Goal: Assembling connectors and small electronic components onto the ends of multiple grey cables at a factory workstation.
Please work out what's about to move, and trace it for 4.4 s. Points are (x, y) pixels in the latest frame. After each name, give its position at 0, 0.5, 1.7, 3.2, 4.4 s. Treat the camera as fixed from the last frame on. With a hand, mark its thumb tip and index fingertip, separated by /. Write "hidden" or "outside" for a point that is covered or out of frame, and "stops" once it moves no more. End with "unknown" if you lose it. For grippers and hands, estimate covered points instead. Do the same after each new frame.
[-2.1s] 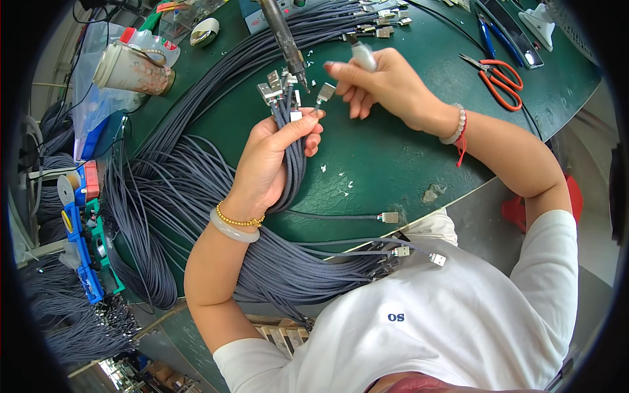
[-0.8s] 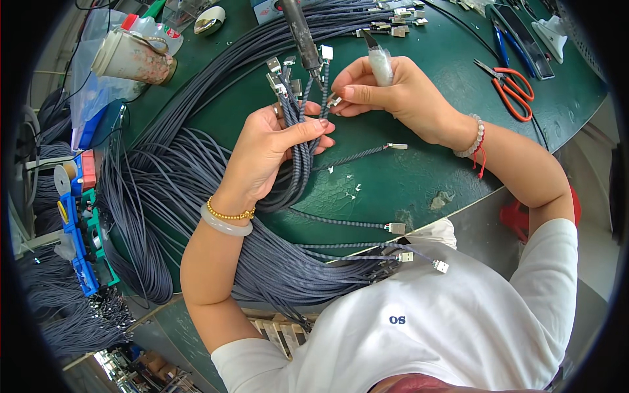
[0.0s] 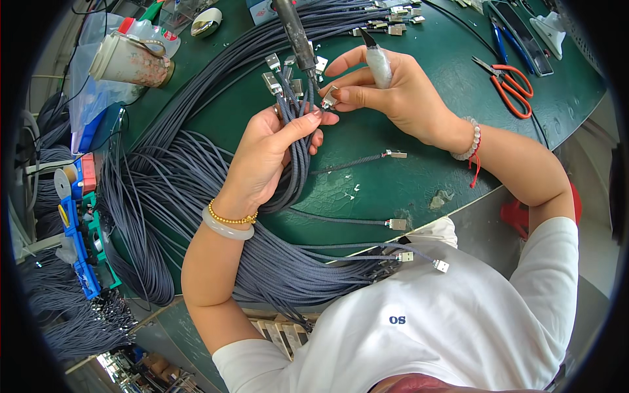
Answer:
craft knife with white wrapped handle: (378, 65) (369, 78) (369, 74) (323, 117) (370, 61)
bunch of grey braided USB cables: (298, 147) (291, 152) (288, 158) (268, 161) (305, 143)
left hand: (319, 114)/(323, 110) (313, 121)/(302, 113) (308, 124)/(297, 117) (281, 124)/(275, 125) (331, 118)/(322, 112)
right hand: (343, 92)/(332, 72) (339, 101)/(331, 106) (332, 93)/(324, 93) (315, 119)/(324, 125) (346, 71)/(337, 72)

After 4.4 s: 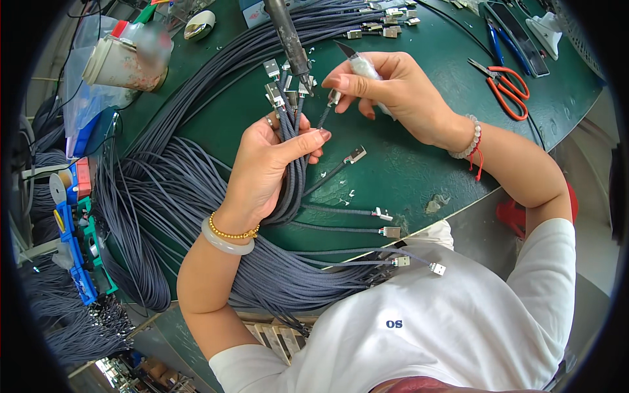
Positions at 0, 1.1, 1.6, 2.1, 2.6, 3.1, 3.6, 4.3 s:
craft knife with white wrapped handle: (364, 70) (351, 79) (346, 82) (349, 75) (337, 94) (342, 88) (332, 107) (334, 100)
bunch of grey braided USB cables: (295, 159) (248, 168) (240, 178) (244, 169) (241, 182) (249, 183) (263, 183) (266, 189)
left hand: (323, 133)/(313, 126) (269, 124)/(251, 122) (263, 134)/(239, 136) (266, 129)/(242, 130) (261, 140)/(240, 141) (270, 138)/(250, 142) (284, 141)/(271, 147) (289, 148)/(276, 151)
right hand: (338, 82)/(328, 82) (317, 101)/(315, 96) (307, 108)/(304, 102) (311, 100)/(308, 96) (302, 116)/(299, 109) (306, 101)/(300, 98) (303, 129)/(302, 128) (314, 121)/(314, 124)

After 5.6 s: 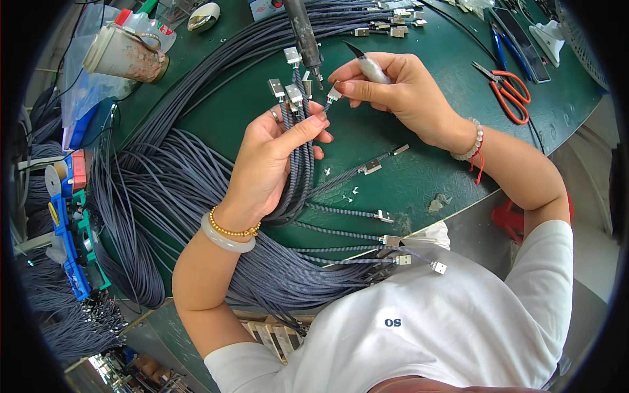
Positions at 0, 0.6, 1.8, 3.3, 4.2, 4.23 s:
bunch of grey braided USB cables: (301, 153) (307, 159) (307, 164) (311, 166) (317, 166) (318, 165)
left hand: (319, 116)/(321, 111) (326, 127)/(317, 120) (330, 134)/(325, 122) (338, 135)/(338, 124) (349, 137)/(355, 122) (350, 135)/(355, 121)
right hand: (342, 89)/(336, 82) (350, 64)/(338, 69) (343, 85)/(336, 87) (338, 96)/(333, 86) (351, 88)/(347, 69) (351, 89)/(347, 69)

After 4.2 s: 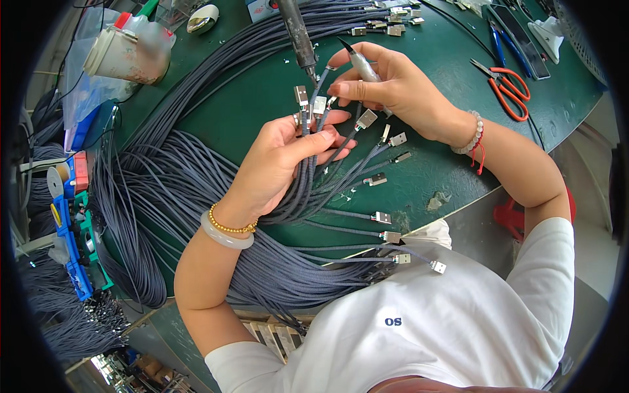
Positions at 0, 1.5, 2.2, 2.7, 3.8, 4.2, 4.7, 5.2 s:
craft knife with white wrapped handle: (363, 67) (361, 67) (352, 75) (342, 81) (331, 83) (329, 87) (332, 84) (332, 81)
bunch of grey braided USB cables: (308, 162) (297, 154) (266, 155) (250, 166) stops
left hand: (338, 132)/(345, 118) (317, 120)/(314, 111) (286, 113)/(273, 111) (269, 118)/(248, 121) (265, 119)/(249, 120) (265, 118)/(250, 122) (267, 120)/(243, 120) (266, 118)/(240, 121)
right hand: (338, 87)/(336, 67) (337, 73)/(330, 80) (321, 92)/(324, 101) (308, 98)/(312, 109) (299, 99)/(303, 105) (297, 104)/(301, 108) (302, 94)/(308, 111) (302, 94)/(308, 111)

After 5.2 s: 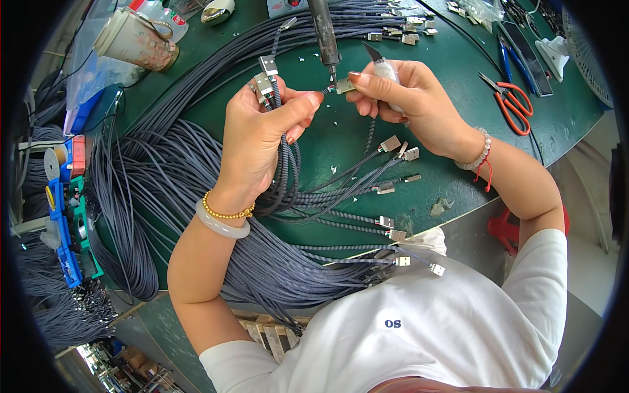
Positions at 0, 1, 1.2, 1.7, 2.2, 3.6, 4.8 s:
craft knife with white wrapped handle: (384, 72) (384, 78) (382, 79) (381, 79) (377, 80) (378, 84) (377, 85)
bunch of grey braided USB cables: (287, 143) (293, 145) (289, 147) (281, 147) (278, 148) (278, 155) (276, 154)
left hand: (316, 97)/(286, 97) (322, 102)/(289, 96) (317, 105)/(287, 98) (310, 104)/(279, 97) stops
right hand: (357, 78)/(355, 96) (357, 86)/(354, 99) (355, 87)/(353, 101) (352, 85)/(350, 100) (349, 87)/(345, 100) (350, 92)/(343, 100) (349, 97)/(344, 101)

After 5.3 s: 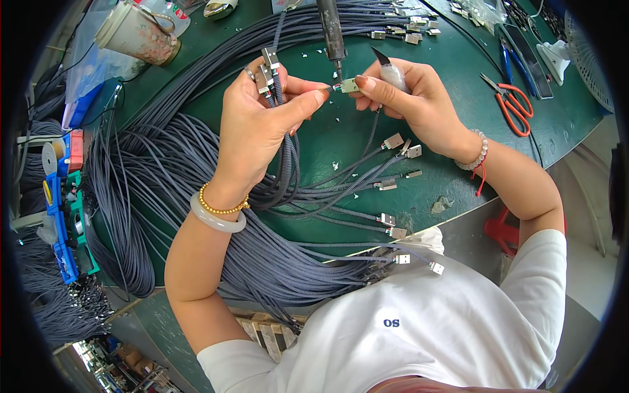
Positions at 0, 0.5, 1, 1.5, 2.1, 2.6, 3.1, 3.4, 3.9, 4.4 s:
craft knife with white wrapped handle: (392, 77) hidden hidden hidden (406, 72) (410, 72) (412, 65) (428, 44) (415, 60) (415, 63)
bunch of grey braided USB cables: (288, 140) (294, 145) (296, 145) (293, 139) (296, 141) (302, 143) (324, 144) (344, 154) (353, 158) (350, 145)
left hand: (320, 94)/(288, 85) (326, 94)/(293, 87) (329, 93)/(295, 85) (328, 88)/(291, 84) (330, 90)/(292, 83) (336, 90)/(300, 81) (348, 89)/(348, 91) (377, 117)/(376, 118) (386, 134)/(379, 118) (383, 112)/(370, 104)

